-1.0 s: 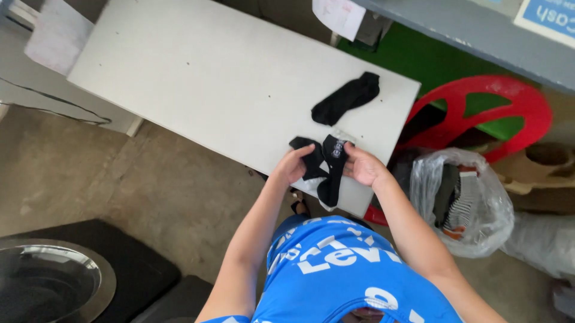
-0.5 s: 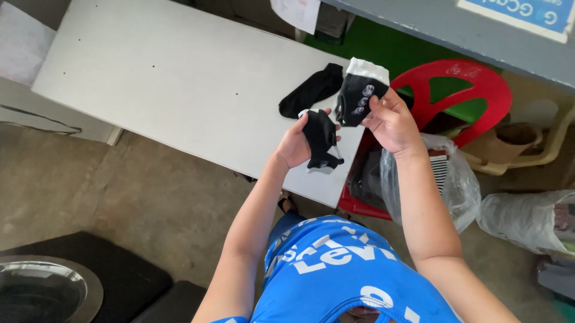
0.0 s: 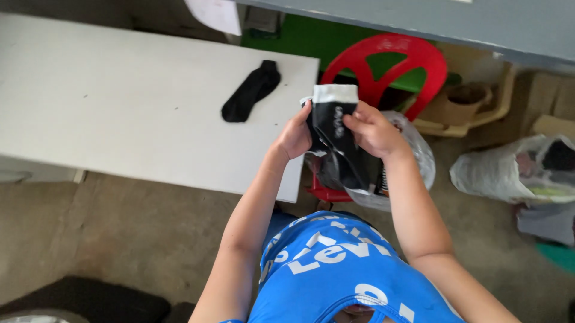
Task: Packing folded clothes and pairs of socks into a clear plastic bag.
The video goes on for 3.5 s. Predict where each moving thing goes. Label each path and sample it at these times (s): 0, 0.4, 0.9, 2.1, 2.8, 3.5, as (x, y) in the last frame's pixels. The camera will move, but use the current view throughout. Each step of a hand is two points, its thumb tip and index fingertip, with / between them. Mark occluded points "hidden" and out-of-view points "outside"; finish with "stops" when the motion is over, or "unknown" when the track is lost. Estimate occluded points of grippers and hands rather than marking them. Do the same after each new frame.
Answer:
black sock with white cuff: (316, 142) (372, 126) hidden hidden hidden hidden
black sock with white cuff: (340, 127) (414, 119) (398, 136) (381, 165) (384, 174) hidden
clear plastic bag of clothes: (382, 166) (382, 166) (382, 166) (366, 148) (382, 146) (375, 142)
left hand: (307, 103)/(330, 106) (366, 101)/(389, 103) (369, 92)/(410, 108) (382, 151)/(377, 132) (381, 165)/(381, 141) (326, 114)/(330, 102)
right hand: (344, 119)/(336, 105) (423, 113)/(418, 103) (421, 155)/(416, 152) (414, 160)/(410, 159) (441, 171)/(439, 173) (400, 140)/(422, 118)

